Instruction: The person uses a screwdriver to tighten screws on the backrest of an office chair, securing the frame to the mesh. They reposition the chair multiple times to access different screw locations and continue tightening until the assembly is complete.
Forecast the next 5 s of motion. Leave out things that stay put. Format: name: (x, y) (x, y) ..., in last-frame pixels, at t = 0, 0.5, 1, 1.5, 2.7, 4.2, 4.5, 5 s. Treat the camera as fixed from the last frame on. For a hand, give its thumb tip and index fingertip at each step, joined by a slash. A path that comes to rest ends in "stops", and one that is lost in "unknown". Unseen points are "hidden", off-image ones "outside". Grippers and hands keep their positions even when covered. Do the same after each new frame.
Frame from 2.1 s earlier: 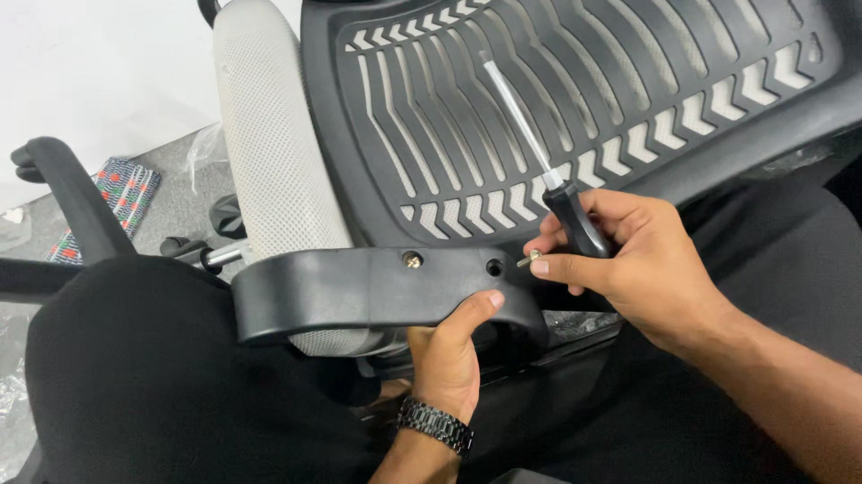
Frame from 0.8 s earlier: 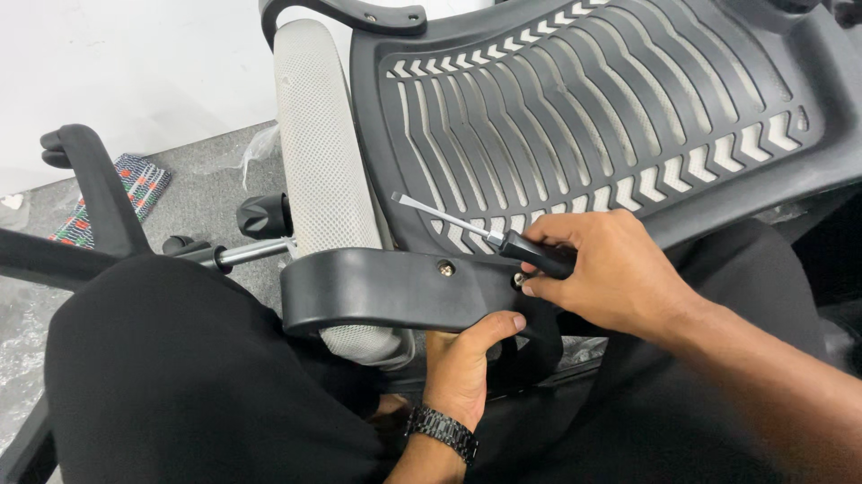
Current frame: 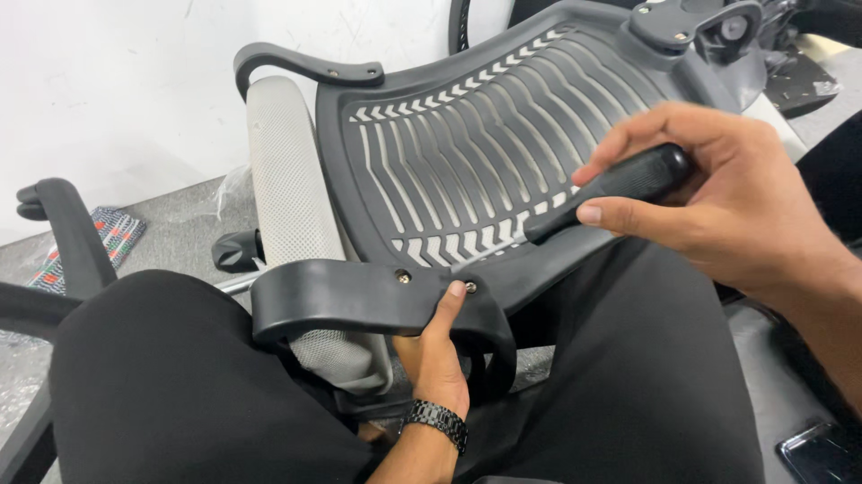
black-handled screwdriver: (572, 215) (553, 208) (532, 201) (497, 211) (502, 192) (500, 193) (504, 193) (495, 191)
left hand: (457, 287)/(428, 280) (461, 291)/(433, 286) (462, 292)/(433, 289) (468, 293)/(410, 288) (470, 294)/(423, 291) (472, 301)/(438, 293) (471, 304)/(440, 294) (469, 302)/(447, 293)
right hand: (594, 212)/(599, 169) (550, 191)/(579, 140) (543, 187)/(539, 112) (516, 208)/(490, 148) (519, 151)/(506, 80) (518, 155)/(504, 103) (500, 152)/(495, 93) (512, 159)/(495, 100)

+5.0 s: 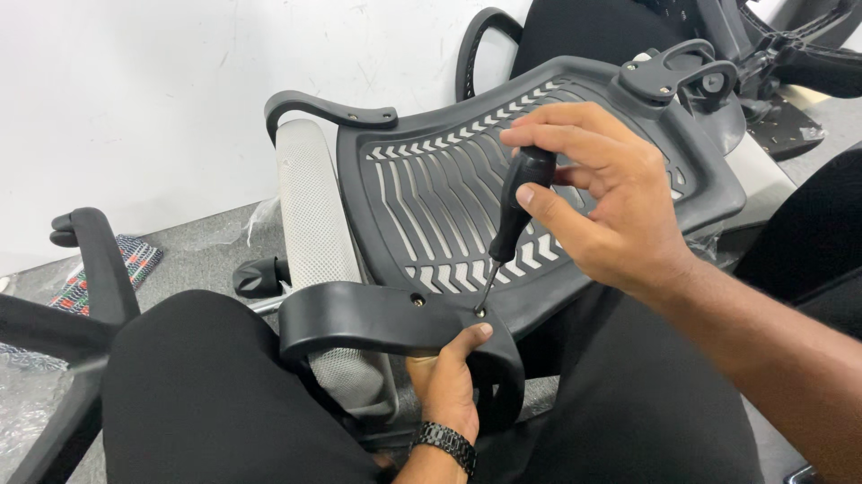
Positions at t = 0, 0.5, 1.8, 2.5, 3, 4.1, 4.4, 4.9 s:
right hand: (528, 196)/(513, 144) (522, 198)/(509, 131) (531, 199)/(533, 139) (506, 219)/(503, 151) (513, 220)/(494, 167) (526, 225)/(494, 148) (508, 225)/(503, 159) (523, 221)/(494, 154)

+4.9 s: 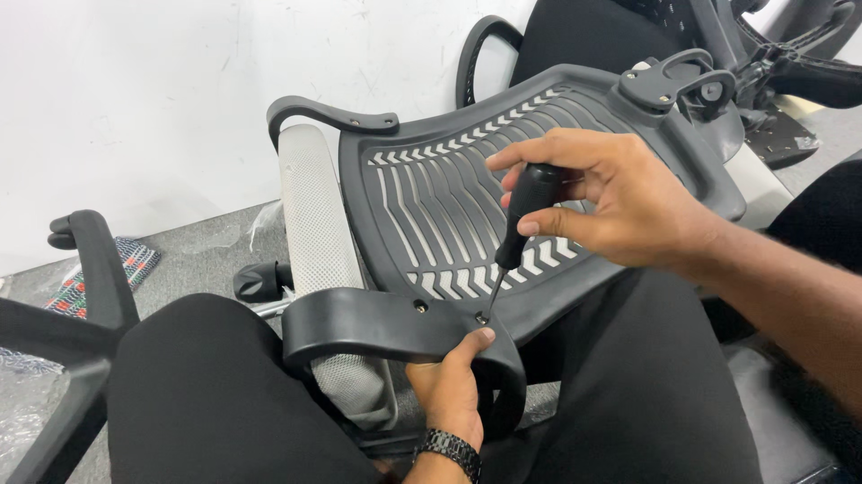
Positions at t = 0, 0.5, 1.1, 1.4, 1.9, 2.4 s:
black-handled screwdriver: (517, 238) (521, 229) (533, 238) (625, 302) (491, 421) hidden
small metal screw: (482, 317) (479, 315) (470, 312) (421, 254) (421, 254) hidden
office chair with slatted backrest and grey seat: (440, 247) (438, 246) (432, 246) (401, 216) (243, 226) (242, 250)
left hand: (488, 331)/(463, 322) (484, 328)/(461, 325) (468, 320)/(446, 313) (406, 261)/(392, 256) (132, 210)/(154, 192) outside/(78, 165)
right hand: (523, 232)/(493, 167) (513, 207)/(522, 139) (527, 213)/(551, 161) (667, 221)/(669, 194) (399, 381)/(441, 398) (410, 362)/(398, 407)

